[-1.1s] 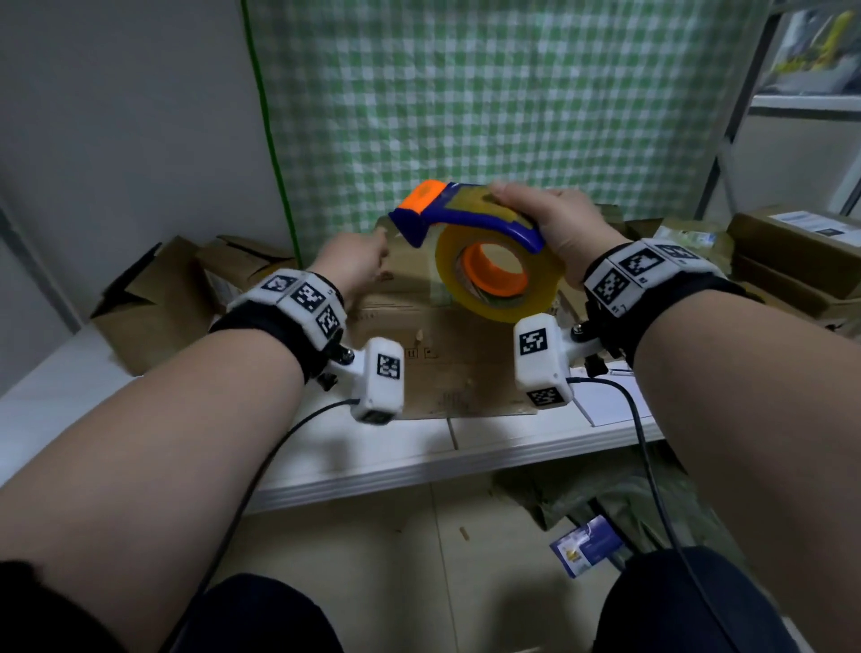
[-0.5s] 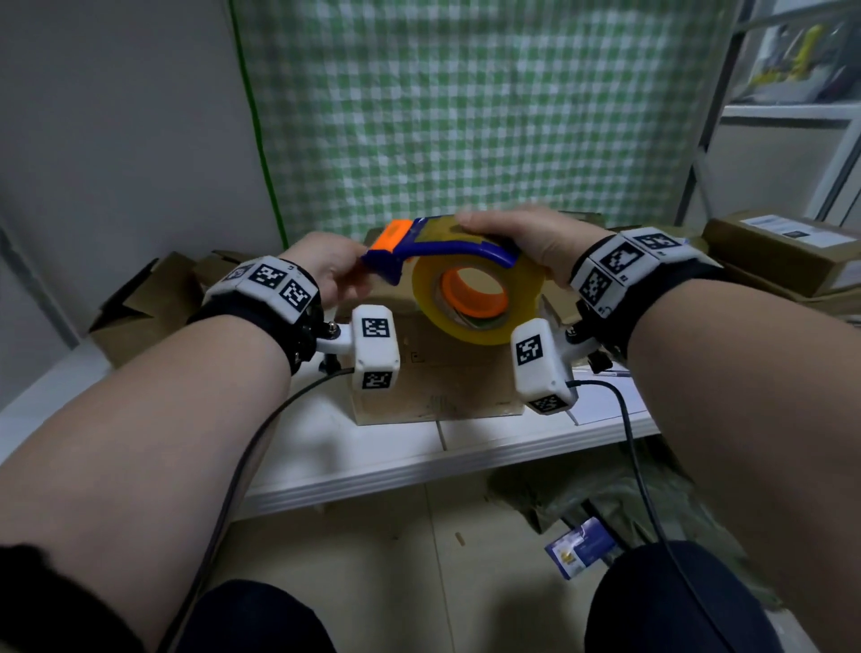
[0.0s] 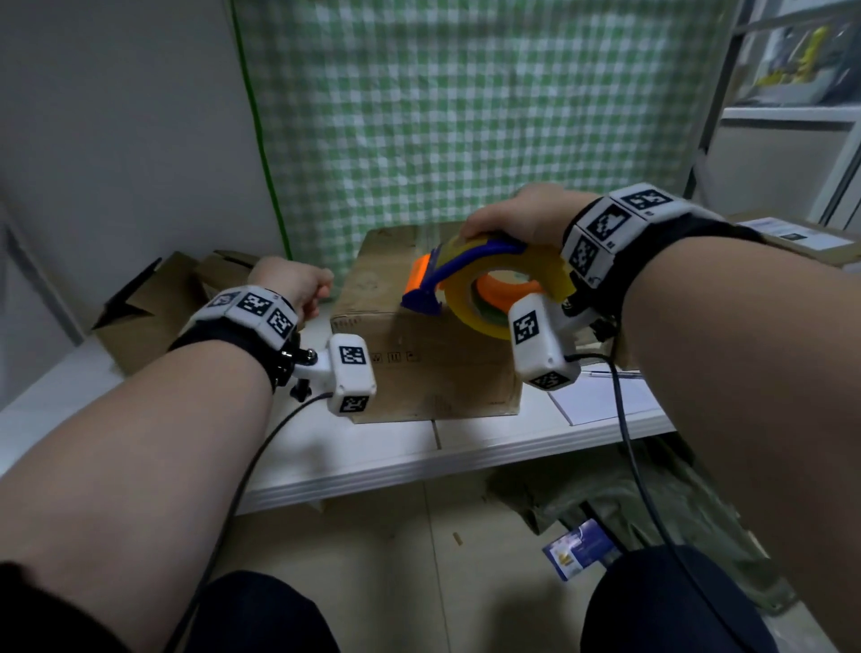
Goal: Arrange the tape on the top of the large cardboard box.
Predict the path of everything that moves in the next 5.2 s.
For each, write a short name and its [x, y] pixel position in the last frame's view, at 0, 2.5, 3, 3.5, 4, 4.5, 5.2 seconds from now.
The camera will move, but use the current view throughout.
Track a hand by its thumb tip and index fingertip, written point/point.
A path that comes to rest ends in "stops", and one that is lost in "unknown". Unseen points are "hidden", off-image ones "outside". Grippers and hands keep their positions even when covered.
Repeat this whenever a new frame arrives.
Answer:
orange and blue tape dispenser: [487, 285] hidden [422, 295] [417, 297] [445, 289] [496, 276] [505, 285]
left hand: [329, 277]/[329, 286] [299, 288]/[337, 304] [302, 304]/[354, 324] [356, 348]/[359, 303] [385, 368]/[380, 311] [382, 361]/[377, 288] [401, 361]/[409, 290]

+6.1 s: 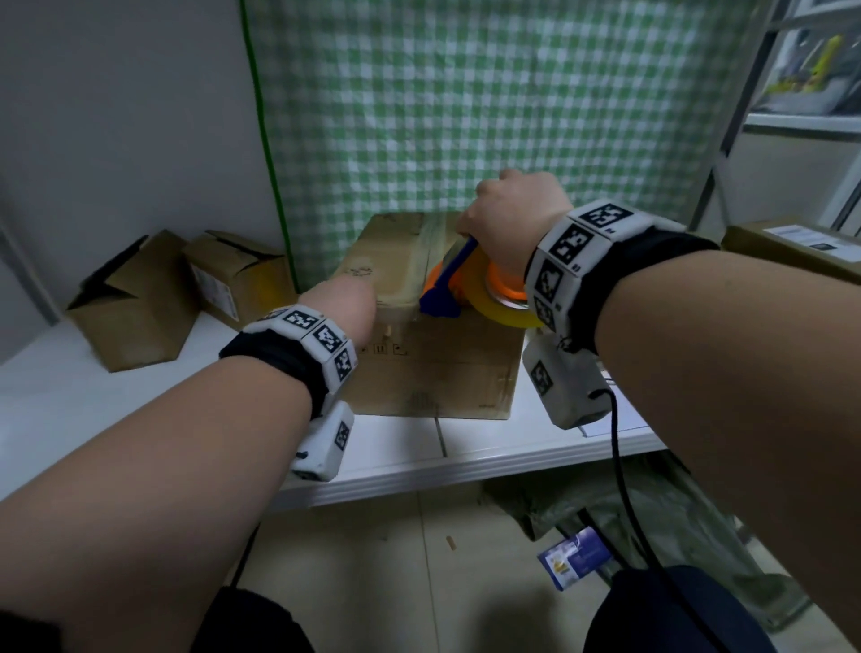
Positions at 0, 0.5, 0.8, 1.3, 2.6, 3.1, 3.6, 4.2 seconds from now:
orange and blue tape dispenser: [482, 283] [475, 284] [448, 283] [454, 283] [566, 291] [565, 311] [551, 313] [507, 330]
large cardboard box: [430, 323] [429, 324] [406, 325] [406, 325] [426, 310] [427, 310] [415, 305] [404, 295]
left hand: [352, 309]/[355, 310] [382, 318]/[389, 309] [354, 313]/[354, 303] [380, 342]/[398, 285] [394, 335]/[408, 270] [395, 340]/[415, 274] [436, 351]/[450, 277] [425, 354]/[431, 281]
right hand: [495, 224]/[479, 228] [497, 223]/[478, 225] [465, 217]/[450, 220] [464, 226]/[432, 211] [586, 248]/[538, 229] [575, 264]/[533, 249] [561, 271]/[525, 252] [544, 301]/[508, 273]

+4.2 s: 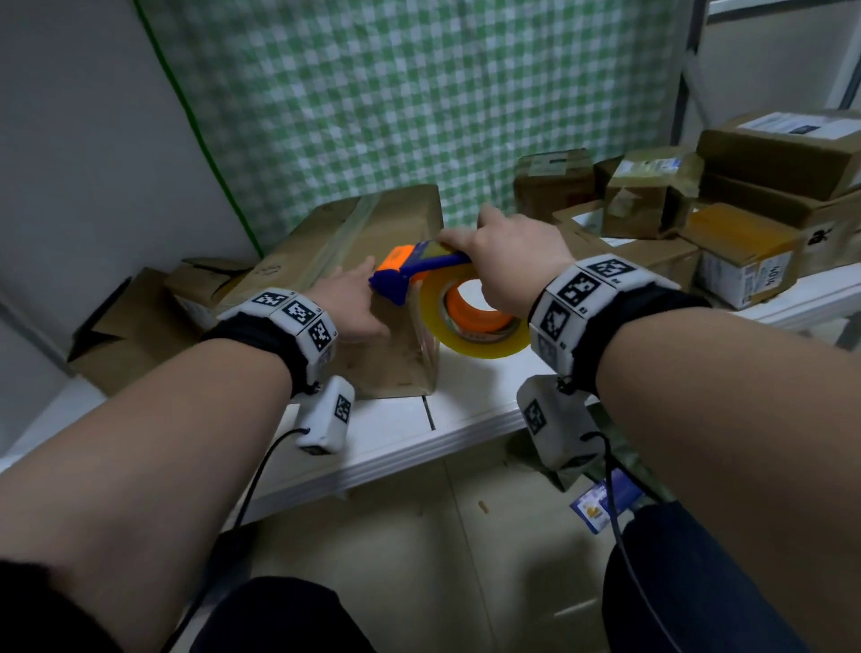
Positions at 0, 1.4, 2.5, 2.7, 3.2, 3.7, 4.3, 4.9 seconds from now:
orange and blue tape dispenser: [455, 296] [516, 329] [477, 273] [371, 194] [268, 241] [331, 237] stops
large cardboard box: [357, 283] [381, 275] [364, 284] [348, 295] [326, 311] [338, 308] [352, 307] [351, 312]
left hand: [389, 336]/[384, 263] [412, 289]/[386, 251] [373, 234]/[366, 270] [336, 266]/[331, 284] [318, 295]/[330, 280] [389, 321]/[392, 271] [398, 291]/[402, 271] [377, 308]/[396, 268]
right hand: [486, 259]/[446, 238] [514, 288]/[468, 276] [504, 231]/[502, 231] [421, 171]/[413, 145] [349, 255]/[309, 218] [423, 263]/[397, 261] [405, 314]/[398, 273] [391, 318]/[402, 275]

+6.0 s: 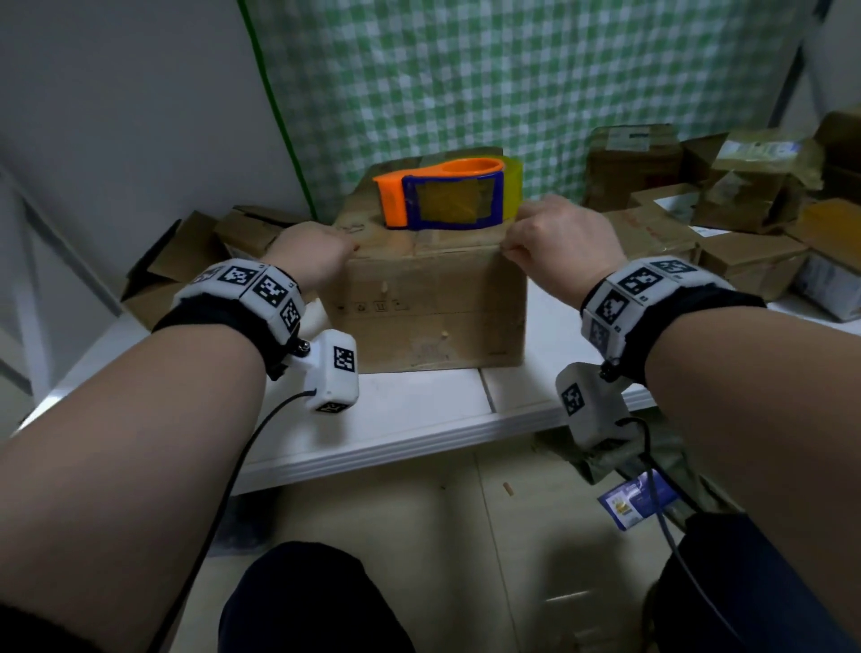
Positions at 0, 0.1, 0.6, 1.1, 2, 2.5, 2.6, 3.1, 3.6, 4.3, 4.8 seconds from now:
large cardboard box: [428, 276] [442, 275] [465, 281] [461, 290] [463, 284] [457, 283] [455, 280] [451, 276] [451, 278] [471, 269] [468, 270]
left hand: [336, 243]/[344, 244] [355, 245]/[362, 251] [373, 294]/[412, 257] [409, 318]/[417, 253] [388, 274]/[400, 251] [386, 306]/[389, 245] [378, 304]/[384, 244] [407, 235]/[376, 266] [407, 279]/[381, 257] [474, 237]/[439, 246] [474, 284]/[436, 243]
right hand: [510, 242]/[516, 254] [536, 234]/[539, 246] [429, 301]/[422, 266] [411, 264]/[428, 265] [478, 263]/[461, 252] [463, 280]/[455, 247] [451, 298]/[452, 249] [432, 217]/[467, 263] [440, 217]/[450, 250] [526, 210]/[540, 254] [538, 214]/[530, 231]

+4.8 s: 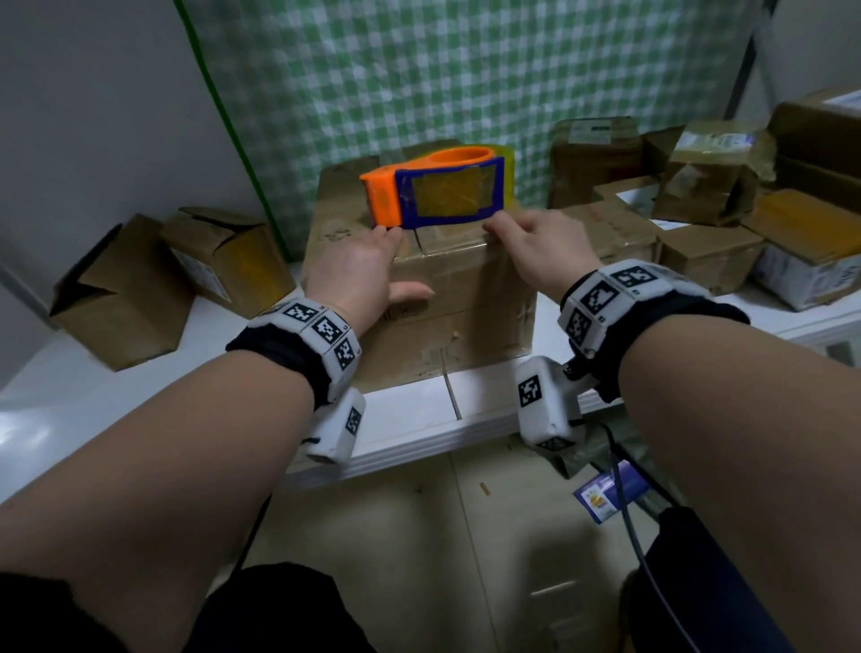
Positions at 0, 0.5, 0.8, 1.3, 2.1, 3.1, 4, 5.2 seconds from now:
left hand: [432, 286]/[391, 244] [483, 257]/[429, 243] [505, 255]/[439, 241] [528, 254]/[468, 241] [535, 246]/[482, 219] [406, 266]/[397, 226] [338, 245]/[339, 248] [357, 298]/[329, 237]
right hand: [494, 211]/[488, 229] [526, 202]/[498, 231] [534, 195]/[499, 229] [540, 199]/[504, 223] [546, 199]/[507, 220] [462, 263]/[434, 230] [496, 260]/[515, 214] [480, 210]/[486, 131]

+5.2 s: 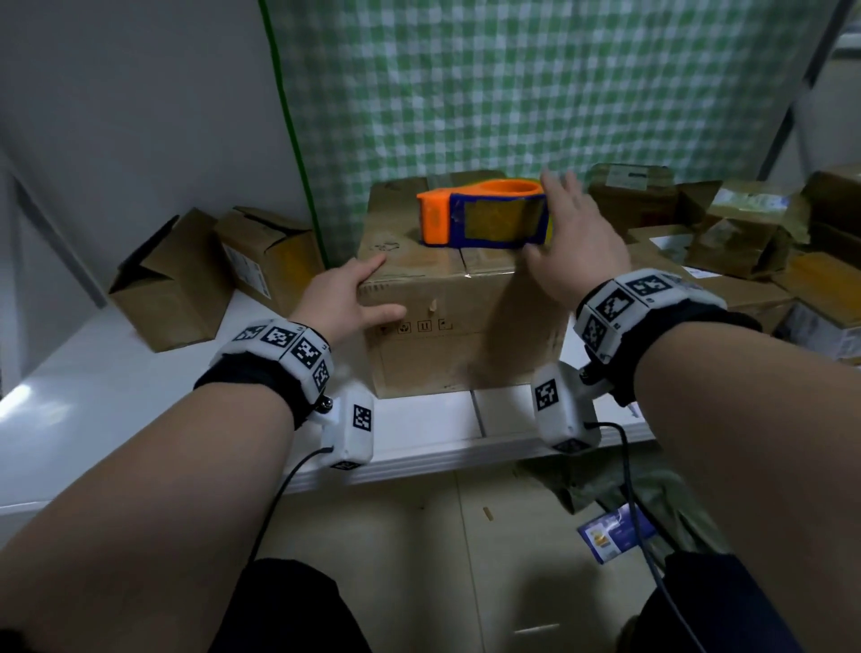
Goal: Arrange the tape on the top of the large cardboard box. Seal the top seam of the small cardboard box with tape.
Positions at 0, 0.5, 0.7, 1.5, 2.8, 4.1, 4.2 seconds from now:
orange and blue tape dispenser: [486, 214] [501, 206] [578, 176] [569, 200] [583, 207] stops
large cardboard box: [460, 289] [465, 282] [483, 268] [526, 254] [493, 244] [484, 247] [484, 247]
small cardboard box with white label: [269, 257] [269, 257] [269, 257] [269, 257] [271, 252] [298, 248] [318, 246]
left hand: [404, 310]/[383, 250] [409, 297]/[393, 243] [428, 286]/[413, 234] [488, 264]/[471, 218] [289, 254]/[274, 234] [268, 265]/[273, 273] [280, 263]/[285, 271]
right hand: [530, 241]/[544, 171] [511, 235]/[539, 198] [573, 211]/[617, 178] [566, 218]/[593, 191] [417, 250]/[433, 247] [425, 234]/[439, 221] [424, 240]/[433, 229]

